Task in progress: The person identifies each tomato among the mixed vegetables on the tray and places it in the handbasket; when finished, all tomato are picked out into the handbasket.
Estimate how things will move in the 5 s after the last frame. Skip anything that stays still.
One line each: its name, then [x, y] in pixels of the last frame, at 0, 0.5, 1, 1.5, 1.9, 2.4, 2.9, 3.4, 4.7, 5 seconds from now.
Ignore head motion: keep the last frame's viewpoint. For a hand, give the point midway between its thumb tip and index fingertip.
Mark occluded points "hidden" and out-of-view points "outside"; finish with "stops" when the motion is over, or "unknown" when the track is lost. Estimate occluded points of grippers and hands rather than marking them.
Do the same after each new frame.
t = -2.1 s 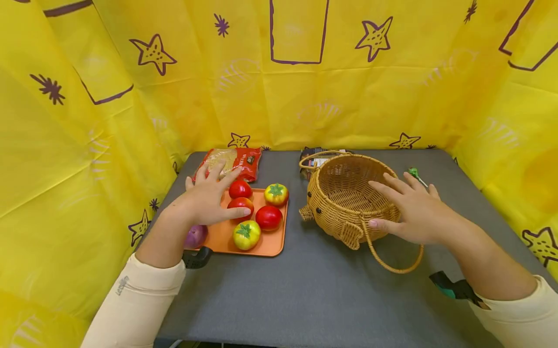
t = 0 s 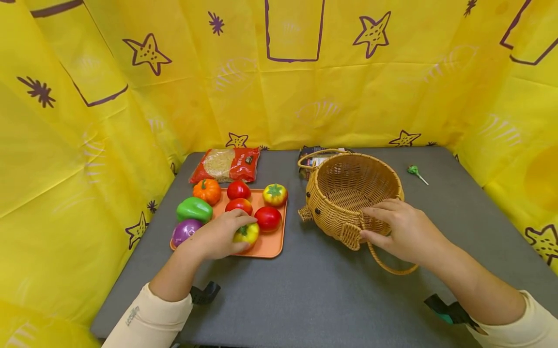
red and yellow tomato with green stem: [246, 233] [262, 210] [290, 186] [321, 170] [342, 173] [349, 186] [359, 207] stops
left hand: [250, 235] [266, 211] [292, 187] [325, 170] [345, 172] [352, 187] [355, 191] [332, 186] [276, 223] [274, 224]

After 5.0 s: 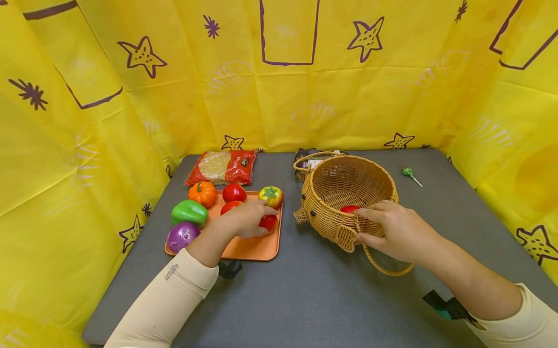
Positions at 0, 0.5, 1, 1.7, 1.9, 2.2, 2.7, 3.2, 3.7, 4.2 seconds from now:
red tomato: [268, 221] [266, 222] [268, 211] [286, 181] [295, 175] [313, 171] [334, 176] [344, 189] [333, 205] [333, 205]
left hand: [270, 226] [269, 226] [270, 214] [289, 183] [298, 178] [315, 172] [336, 179] [345, 192] [346, 194] [345, 187]

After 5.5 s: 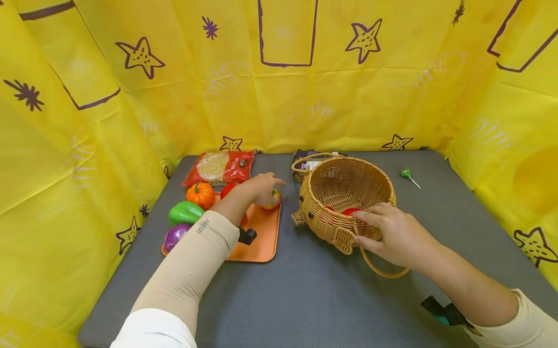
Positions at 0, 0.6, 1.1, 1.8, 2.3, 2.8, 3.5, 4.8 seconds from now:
red and yellow tomato with green stem: [272, 199] [273, 199] [272, 198] [278, 179] [299, 167] [330, 173] [340, 191] [359, 199]
left hand: [279, 193] [276, 202] [275, 201] [282, 180] [304, 168] [335, 174] [346, 193] [290, 191]

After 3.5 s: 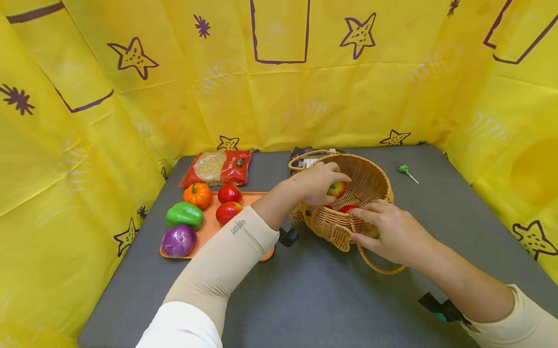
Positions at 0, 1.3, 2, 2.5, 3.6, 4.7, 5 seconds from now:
red and yellow tomato with green stem: [336, 189] [355, 196] stops
red tomato: [228, 213] [228, 213] [230, 213] [223, 216] [242, 199] [319, 175] [328, 182]
left hand: [343, 190] [287, 190] [237, 215] [225, 217] [245, 200] [324, 175] [334, 183]

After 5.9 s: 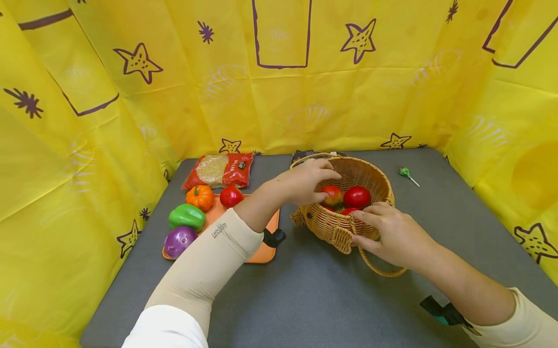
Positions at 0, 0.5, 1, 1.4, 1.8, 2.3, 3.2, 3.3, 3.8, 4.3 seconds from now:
red tomato: [231, 197] [231, 197] [231, 197] [231, 200] [230, 199] [234, 197] [270, 176] [279, 175] [321, 177] [337, 189]
left hand: [333, 188] [287, 180] [252, 188] [240, 195] [232, 199] [238, 199] [276, 176] [284, 174] [326, 176] [341, 190]

